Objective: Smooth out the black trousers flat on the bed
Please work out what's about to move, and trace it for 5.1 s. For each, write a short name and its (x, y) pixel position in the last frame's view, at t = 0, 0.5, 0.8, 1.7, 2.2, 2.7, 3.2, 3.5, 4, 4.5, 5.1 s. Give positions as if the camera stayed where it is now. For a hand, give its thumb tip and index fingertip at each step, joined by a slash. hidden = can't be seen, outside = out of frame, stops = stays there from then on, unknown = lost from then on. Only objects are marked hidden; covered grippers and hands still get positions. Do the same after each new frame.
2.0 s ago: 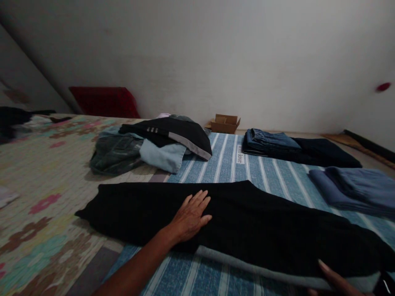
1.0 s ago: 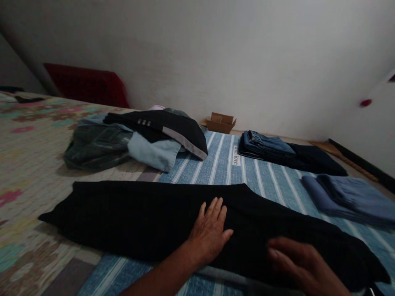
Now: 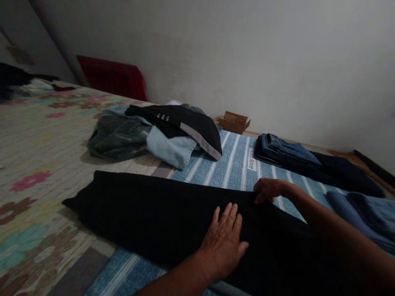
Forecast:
black trousers with grey side stripe: (247, 240) (247, 241) (248, 240) (245, 239) (244, 239) (244, 237) (242, 227) (242, 227) (246, 224) (246, 217) (259, 217)
right hand: (258, 204)/(260, 199) (256, 202)/(261, 200) (254, 201)/(261, 198) (256, 197)/(261, 198) (255, 196)/(259, 196) (252, 192)/(255, 192) (263, 188)/(264, 185) (346, 218)/(339, 218) outside outside (388, 291)/(379, 282)

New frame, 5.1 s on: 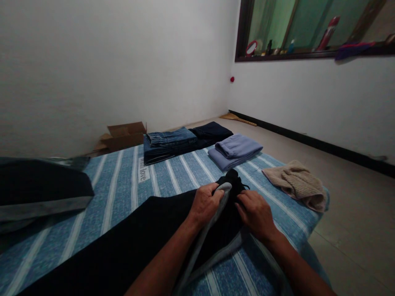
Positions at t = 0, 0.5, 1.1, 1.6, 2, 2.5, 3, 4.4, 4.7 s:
left hand: (221, 191)/(222, 200) (237, 220)/(238, 221) (234, 236)/(240, 230) (228, 244)/(231, 249) (227, 253)/(230, 254) (256, 226)/(253, 208) (248, 212)/(246, 203) (234, 196)/(239, 196) (245, 214)/(251, 213)
right hand: (239, 203)/(236, 202) (241, 193)/(235, 193) (246, 200)/(249, 201) (249, 202)/(256, 209) (251, 204)/(257, 212) (252, 205)/(258, 212) (247, 195)/(253, 208) (240, 186)/(241, 186) (241, 187)/(239, 187)

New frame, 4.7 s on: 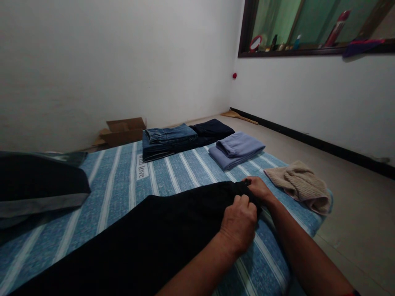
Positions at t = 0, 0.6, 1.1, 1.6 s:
black trousers with grey side stripe: (147, 248) (147, 251) (144, 261) (135, 276)
left hand: (247, 217)/(253, 215) (253, 227)/(255, 221) (250, 239)/(252, 222) (212, 275)/(217, 262)
right hand: (243, 187)/(240, 187) (246, 185)/(244, 183) (240, 193)/(237, 193) (235, 205)/(234, 199)

